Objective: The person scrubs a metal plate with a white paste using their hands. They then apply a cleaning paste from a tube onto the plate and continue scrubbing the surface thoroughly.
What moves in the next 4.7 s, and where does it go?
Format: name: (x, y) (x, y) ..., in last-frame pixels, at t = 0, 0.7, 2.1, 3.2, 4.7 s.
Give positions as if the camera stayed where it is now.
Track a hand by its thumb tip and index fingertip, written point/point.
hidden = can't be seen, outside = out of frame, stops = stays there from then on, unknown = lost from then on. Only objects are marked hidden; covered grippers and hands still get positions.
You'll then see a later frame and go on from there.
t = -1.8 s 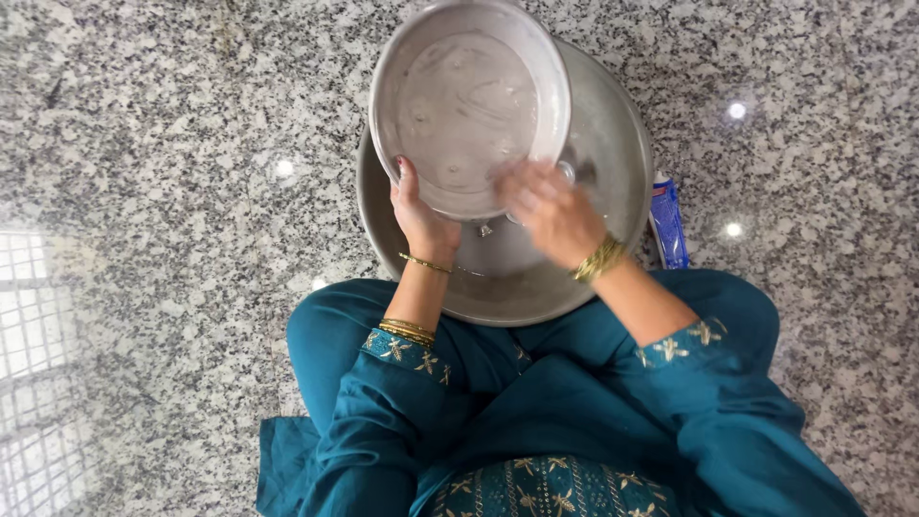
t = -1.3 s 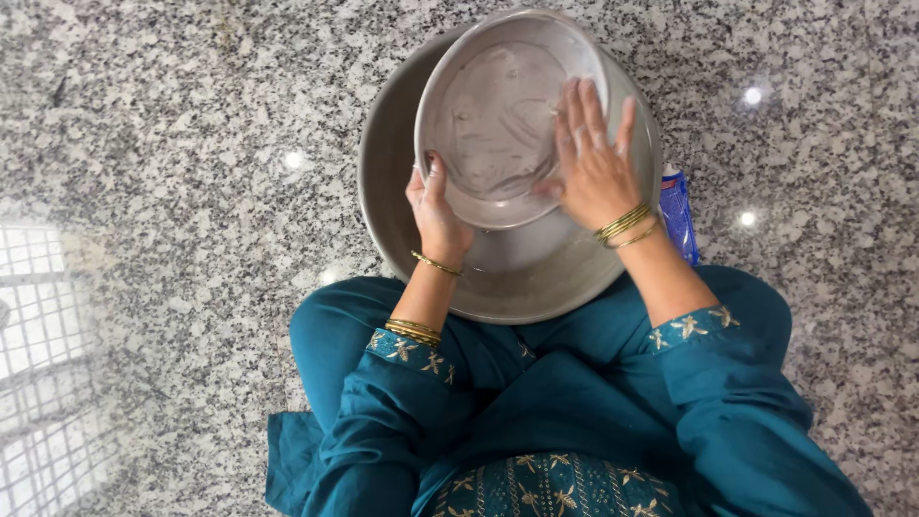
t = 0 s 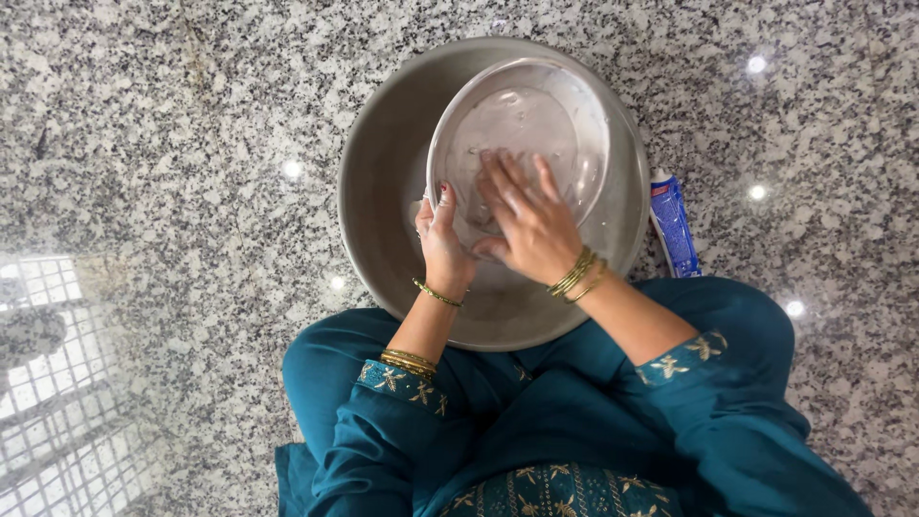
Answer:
round steel plate: (518, 151) (534, 172) (552, 182) (473, 135) (498, 141)
left hand: (443, 190)/(454, 181) (464, 190)/(470, 182) (471, 192)/(477, 199) (406, 186)/(412, 166) (415, 175)/(425, 172)
right hand: (477, 233)/(491, 171) (523, 166)/(540, 129) (494, 226)/(510, 142) (485, 244)/(520, 167) (475, 279)/(456, 230)

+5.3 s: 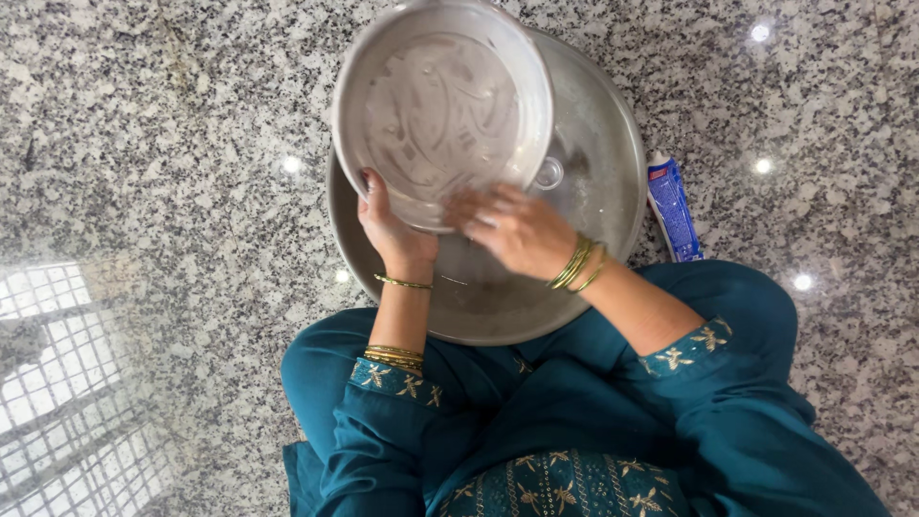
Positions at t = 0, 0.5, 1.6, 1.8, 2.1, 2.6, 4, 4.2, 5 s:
round steel plate: (444, 115) (472, 130) (517, 124) (522, 155) (501, 156) (505, 186) (488, 156) (489, 159) (500, 152)
left hand: (367, 172)/(376, 149) (388, 159)/(405, 144) (391, 160)/(434, 134) (424, 170)/(461, 152) (437, 187)/(469, 183) (475, 204)/(482, 229) (455, 167)/(432, 173) (456, 170)/(421, 161) (455, 171)/(421, 157)
right hand: (477, 230)/(451, 212) (468, 240)/(431, 215) (642, 72)/(611, 96) (589, 93)/(596, 65) (463, 238)/(453, 189) (525, 158)/(517, 117) (520, 149)/(557, 106) (522, 150)/(554, 110) (630, 85)/(626, 80)

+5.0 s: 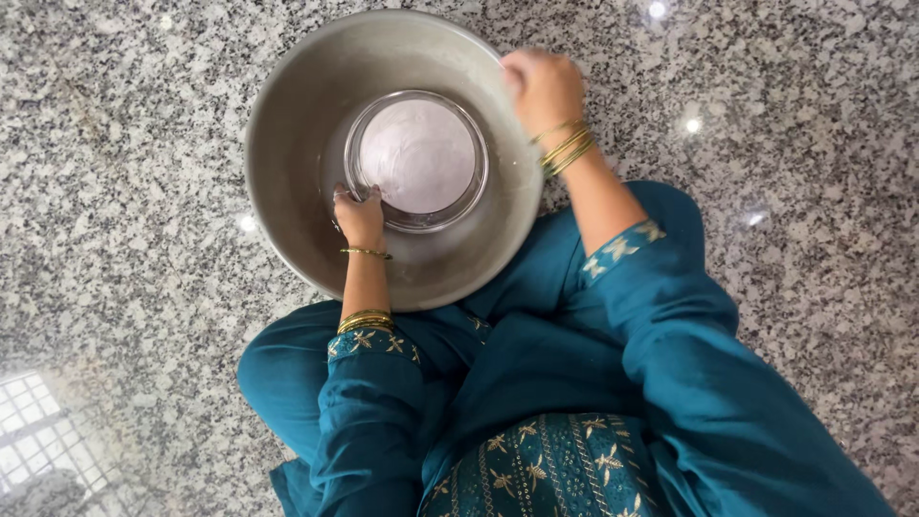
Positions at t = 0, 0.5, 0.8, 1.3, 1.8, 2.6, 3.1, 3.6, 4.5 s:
round steel plate: (416, 159) (416, 155) (417, 154) (419, 150) (403, 157) (399, 167) stops
blue toothpaste tube: (564, 158) (564, 158) (569, 134) (547, 98) (467, 146) (381, 199) (322, 254) (312, 262) (363, 263)
left hand: (378, 188)/(340, 184) (395, 174)/(372, 172) (396, 171)/(373, 166) (399, 166)/(359, 146) (390, 174)/(373, 150) (382, 179)/(367, 155) (381, 182)/(366, 159) stops
right hand: (507, 68)/(502, 65) (550, 114)/(551, 107) (550, 115)/(554, 104) (559, 59)/(563, 54) (449, 126)/(444, 126) (485, 147)/(457, 130) (456, 157)/(458, 135) (473, 137)/(441, 136) (463, 159)/(447, 156)

